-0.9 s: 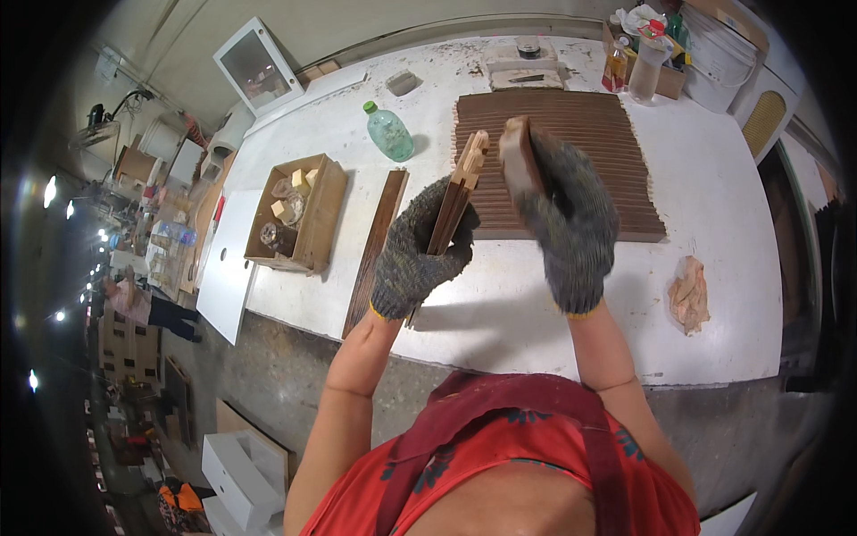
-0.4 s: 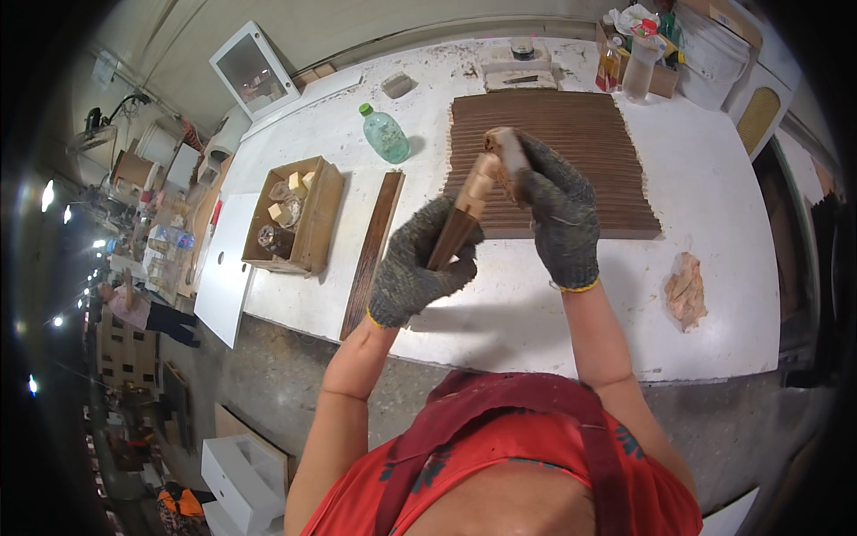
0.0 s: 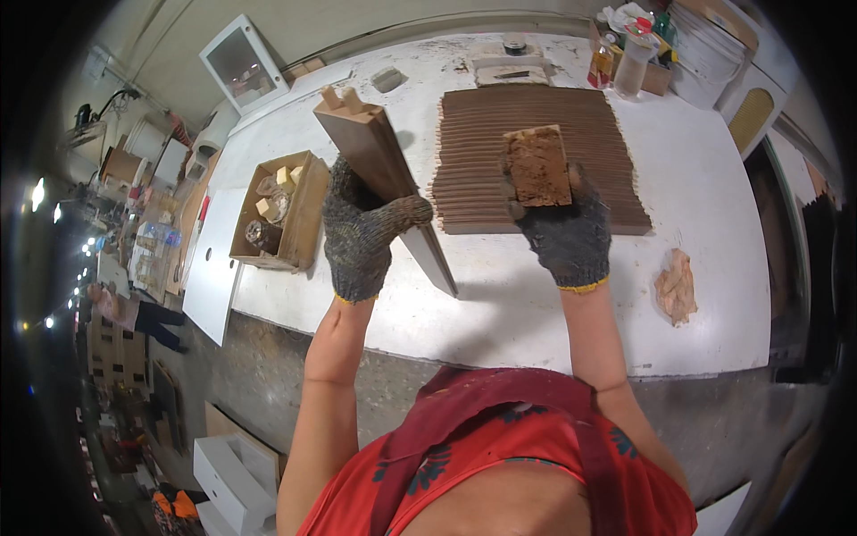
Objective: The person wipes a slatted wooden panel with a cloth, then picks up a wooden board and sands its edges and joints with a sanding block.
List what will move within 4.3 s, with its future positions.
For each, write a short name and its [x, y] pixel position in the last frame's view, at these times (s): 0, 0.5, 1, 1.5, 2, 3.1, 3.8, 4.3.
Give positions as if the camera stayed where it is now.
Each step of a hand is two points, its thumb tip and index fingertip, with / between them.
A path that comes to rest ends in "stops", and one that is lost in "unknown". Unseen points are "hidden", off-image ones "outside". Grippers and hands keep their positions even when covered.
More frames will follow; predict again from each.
dark wooden board with dowels: [391, 188] [391, 187] [391, 193] [379, 197] [379, 197] [400, 202] [401, 202] [428, 247]
brown sanding block: [537, 166] [472, 146] [466, 173] [446, 185] [447, 181] [469, 86] [492, 120] [379, 123]
left hand: [424, 204]/[390, 144] [423, 191]/[414, 153] [437, 205]/[405, 135] [425, 209]/[388, 146] [429, 215]/[388, 150] [430, 206]/[417, 183] [397, 201]/[385, 156] [431, 204]/[406, 165]
right hand: [515, 198]/[525, 164] [476, 186]/[491, 117] [455, 209]/[483, 130] [434, 243]/[473, 147] [434, 230]/[476, 128] [421, 121]/[454, 56] [484, 124]/[496, 85] [395, 176]/[425, 90]

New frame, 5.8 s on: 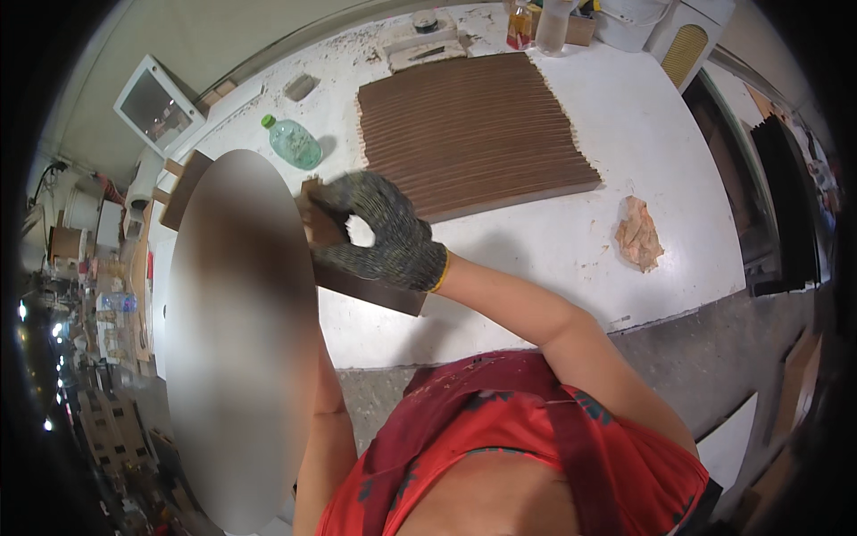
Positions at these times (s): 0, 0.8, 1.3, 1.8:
dark wooden board with dowels: [321, 261] [274, 255] [352, 229] [315, 237]
brown sanding block: [319, 218] [452, 269] [266, 141] [364, 276]
left hand: [268, 234]/[230, 223] [202, 262]/[213, 219] [297, 204]/[287, 167] [260, 215]/[269, 175]
right hand: [325, 250]/[325, 193] [448, 284]/[447, 263] [285, 185]/[278, 112] [379, 297]/[359, 255]

